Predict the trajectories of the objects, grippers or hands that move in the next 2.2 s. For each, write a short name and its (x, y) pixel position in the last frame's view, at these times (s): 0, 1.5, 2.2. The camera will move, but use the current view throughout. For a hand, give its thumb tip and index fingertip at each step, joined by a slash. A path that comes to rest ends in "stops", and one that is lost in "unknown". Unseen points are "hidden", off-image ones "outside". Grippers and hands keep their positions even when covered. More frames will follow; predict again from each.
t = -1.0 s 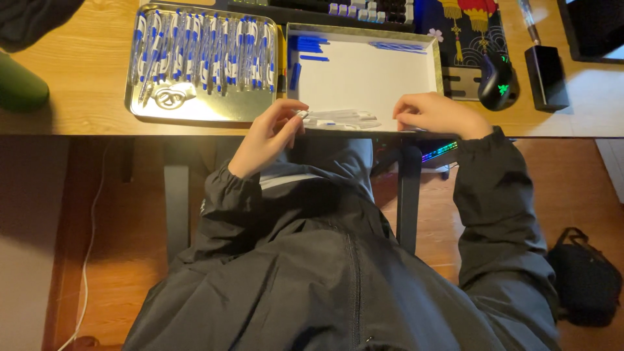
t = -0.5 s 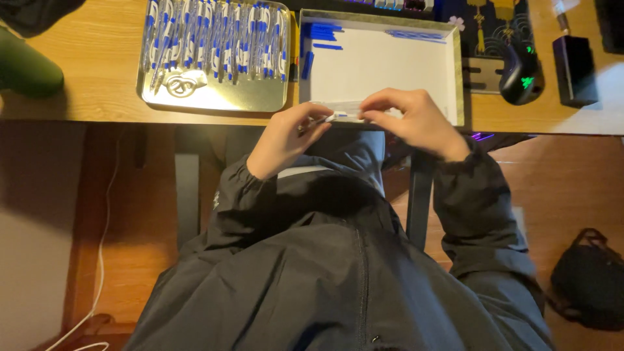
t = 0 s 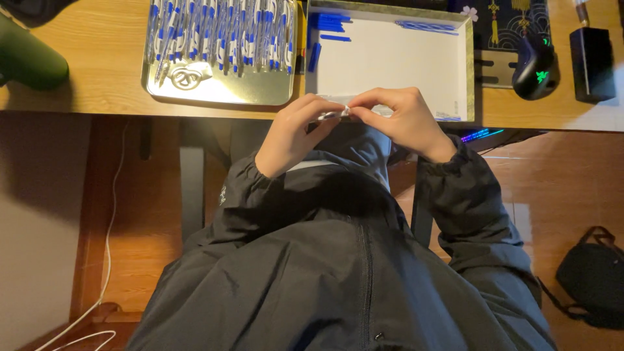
clear pen barrel with white grip: (331, 115) (320, 107) (315, 99)
thin blue ink refill: hidden (420, 26) (389, 69)
left hand: (338, 120)/(345, 109) (327, 114)/(331, 100) (319, 108)/(327, 85)
right hand: (352, 111)/(345, 106) (418, 49)/(424, 38) (405, 70)/(407, 74)

